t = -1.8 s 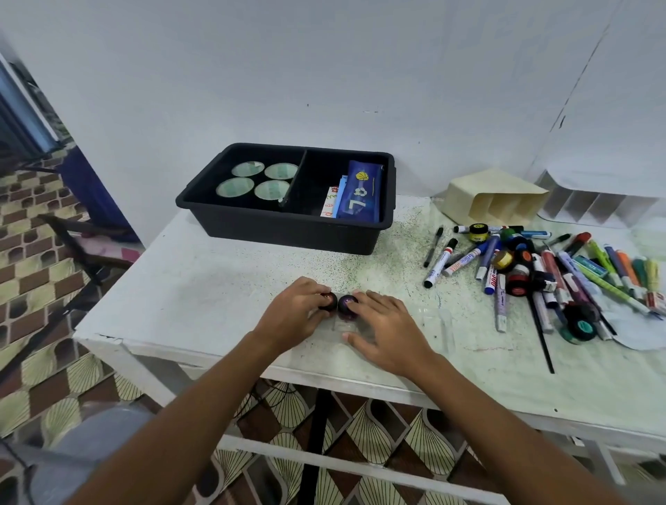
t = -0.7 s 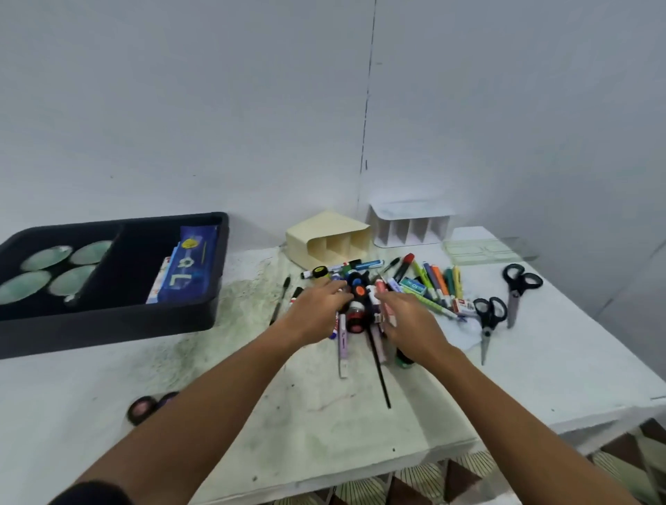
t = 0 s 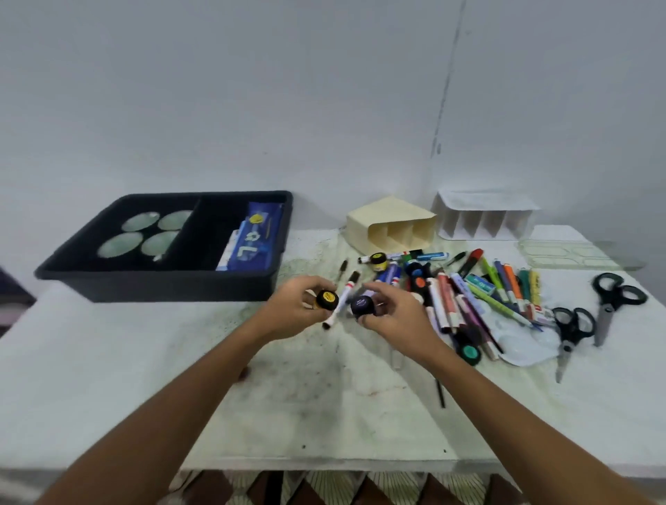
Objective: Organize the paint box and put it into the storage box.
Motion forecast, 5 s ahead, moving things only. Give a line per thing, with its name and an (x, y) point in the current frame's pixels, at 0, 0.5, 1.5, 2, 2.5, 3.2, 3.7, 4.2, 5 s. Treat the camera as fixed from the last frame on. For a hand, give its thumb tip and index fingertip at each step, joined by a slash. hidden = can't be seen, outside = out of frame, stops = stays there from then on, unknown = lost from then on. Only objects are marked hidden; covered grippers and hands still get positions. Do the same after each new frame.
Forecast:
golden yellow paint pot: (327, 299) (258, 363) stops
dark blue paint pot: (362, 306) (289, 362) (282, 366) stops
red paint pot: (416, 315) (416, 315) (416, 315) (416, 315) (416, 315) (412, 311) (325, 333) (303, 365) (307, 364)
teal paint pot: (468, 353) (468, 353) (468, 353) (468, 353) (469, 352) (471, 350) (364, 340) (331, 363) (328, 365)
left hand: (329, 313)/(335, 291) (253, 373)/(267, 348) (262, 400)/(256, 349) (271, 408)/(269, 354) (385, 329)/(381, 316) (423, 319)/(414, 307) (321, 341)/(327, 322) (306, 376)/(310, 365) (307, 372)/(311, 361)
right hand: (360, 322)/(358, 288) (287, 372)/(281, 345) (277, 390)/(286, 361) (284, 405)/(284, 358) (428, 358)/(424, 342) (457, 354)/(472, 340) (361, 352)/(360, 321) (331, 371)/(325, 344) (328, 365)/(321, 351)

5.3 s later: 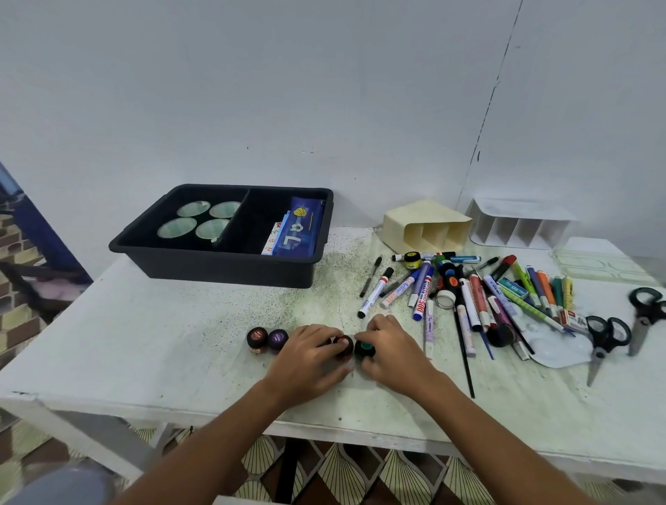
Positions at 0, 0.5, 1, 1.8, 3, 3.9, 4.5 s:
white paint pot: (445, 299) (445, 299) (445, 299) (446, 297) (249, 344) (250, 356) hidden
black paint pot: (499, 334) (499, 334) (499, 334) (506, 343) (288, 341) (272, 358) hidden
left hand: (352, 362)/(346, 343) (356, 382)/(345, 341) (346, 345)/(353, 332) (455, 297)/(446, 292) (249, 356)/(264, 330) (244, 369)/(254, 354) (284, 334)/(286, 322)
right hand: (360, 351)/(352, 330) (357, 367)/(358, 323) (377, 370)/(377, 330) (499, 352)/(497, 331) (288, 355)/(278, 333) (276, 378)/(276, 369) (301, 359)/(296, 346)

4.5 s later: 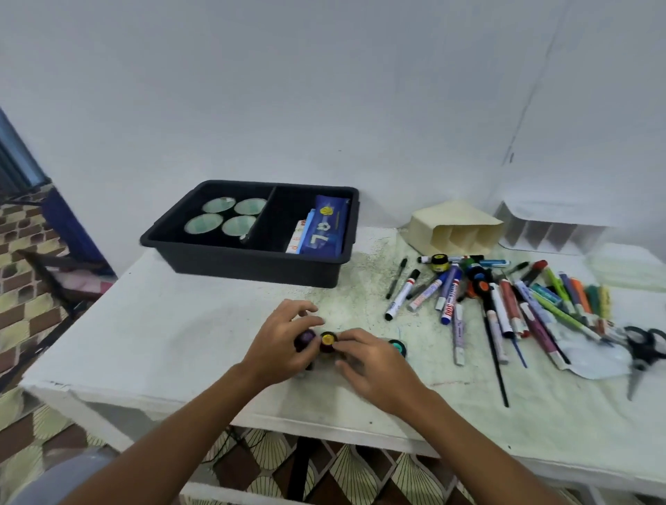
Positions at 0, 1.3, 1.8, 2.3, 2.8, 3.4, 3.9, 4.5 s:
lemon yellow paint pot: (439, 262) (447, 256) (356, 293) (328, 352) (330, 359) stops
orange paint pot: (483, 286) (478, 280) (386, 301) (357, 358) (351, 362) stops
left hand: (320, 333)/(321, 321) (453, 259)/(447, 243) (359, 302)/(364, 285) (325, 361)/(337, 342) (319, 374)/(333, 357) (324, 372)/(334, 351) (430, 289)/(429, 282) (461, 261)/(480, 254)
right hand: (338, 359)/(332, 346) (474, 286)/(477, 270) (385, 312)/(379, 290) (357, 367)/(343, 347) (355, 366)/(346, 351) (349, 371)/(352, 366) (467, 303)/(458, 296) (481, 267)/(488, 268)

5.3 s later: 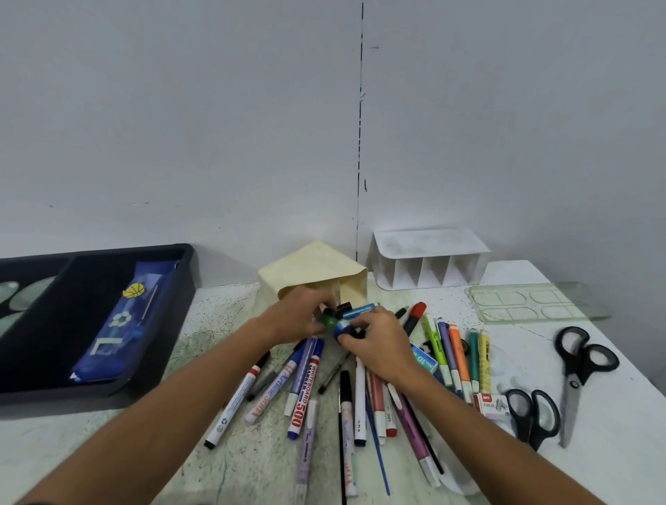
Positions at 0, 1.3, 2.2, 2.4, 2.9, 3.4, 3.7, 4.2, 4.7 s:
green paint pot: (329, 320) outside outside stops
light blue paint pot: (346, 330) outside outside stops
left hand: (329, 328)/(335, 313) outside outside outside outside outside outside (322, 443)/(328, 391) (526, 317)/(521, 286)
right hand: (338, 335)/(345, 328) outside outside outside outside outside outside (360, 454)/(364, 375) (583, 308)/(583, 278)

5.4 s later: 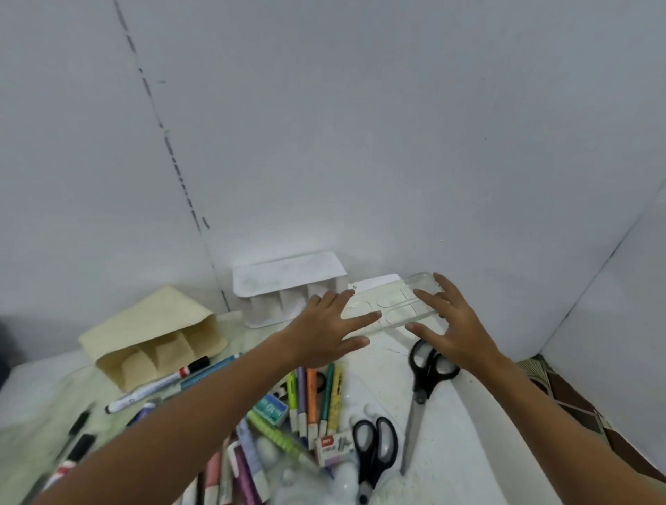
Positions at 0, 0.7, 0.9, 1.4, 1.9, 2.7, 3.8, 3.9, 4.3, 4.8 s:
clear plastic paint box lid: (389, 305) outside outside outside outside outside outside outside outside outside
left hand: (366, 336)/(370, 316) outside outside outside outside outside outside outside outside outside
right hand: (409, 325)/(413, 293) outside outside outside outside outside outside outside outside outside

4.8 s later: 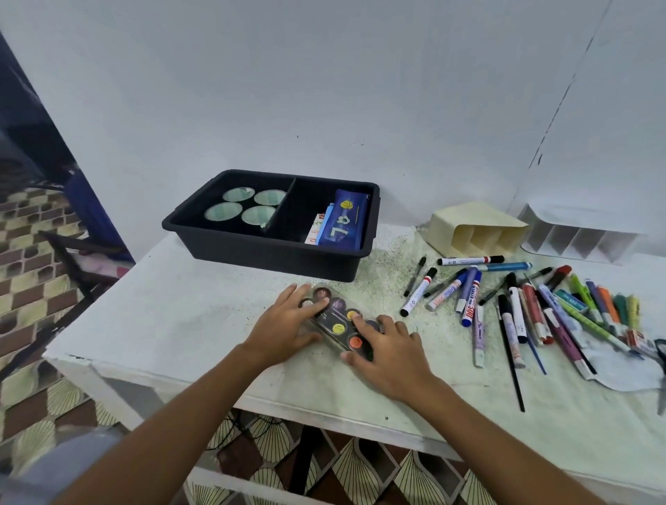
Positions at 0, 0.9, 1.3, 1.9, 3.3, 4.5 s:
brown paint pot: (322, 295) (331, 284) (320, 244) (329, 173) (306, 160) (298, 157)
purple paint pot: (337, 305) (336, 303) (323, 262) (331, 188) (307, 173) (298, 170)
golden yellow paint pot: (353, 315) (342, 320) (327, 280) (331, 200) (306, 184) (298, 180)
dark blue paint pot: (361, 338) (348, 340) (331, 301) (333, 218) (306, 201) (298, 197)
red paint pot: hidden (356, 367) (337, 329) (335, 234) (303, 213) (296, 208)
teal paint pot: hidden (366, 394) (344, 357) (338, 255) (301, 229) (294, 225)
white paint pot: (307, 304) (310, 287) (297, 244) (310, 175) (293, 158) (284, 155)
black paint pot: (318, 333) (316, 306) (300, 263) (311, 187) (290, 167) (282, 164)
lemon yellow paint pot: (338, 329) (319, 326) (301, 283) (311, 201) (289, 180) (280, 177)
orange paint pot: (356, 343) (325, 348) (305, 305) (311, 217) (287, 193) (278, 190)
green paint pot: (370, 366) (334, 374) hidden hidden hidden hidden
light blue paint pot: hidden (339, 401) (312, 362) (313, 251) (279, 221) (271, 216)
clear plastic paint box tray: (344, 327) (338, 348) (319, 310) (322, 223) (295, 202) (287, 199)
clear plastic paint box lid: (346, 323) (338, 344) (319, 304) (322, 219) (296, 199) (288, 195)
blue pencil pouch: (344, 220) (344, 220) (344, 220) (344, 220) (353, 241) (348, 242)
left hand: (323, 333)/(324, 295) (348, 348)/(316, 295) (318, 329)/(299, 257) (321, 230)/(307, 189) (288, 203)/(295, 173) (280, 200)/(286, 170)
right hand: (344, 349)/(353, 312) (350, 345)/(349, 311) (334, 301)/(335, 270) (335, 221)/(329, 191) (320, 226)/(339, 211) (311, 216)/(345, 195)

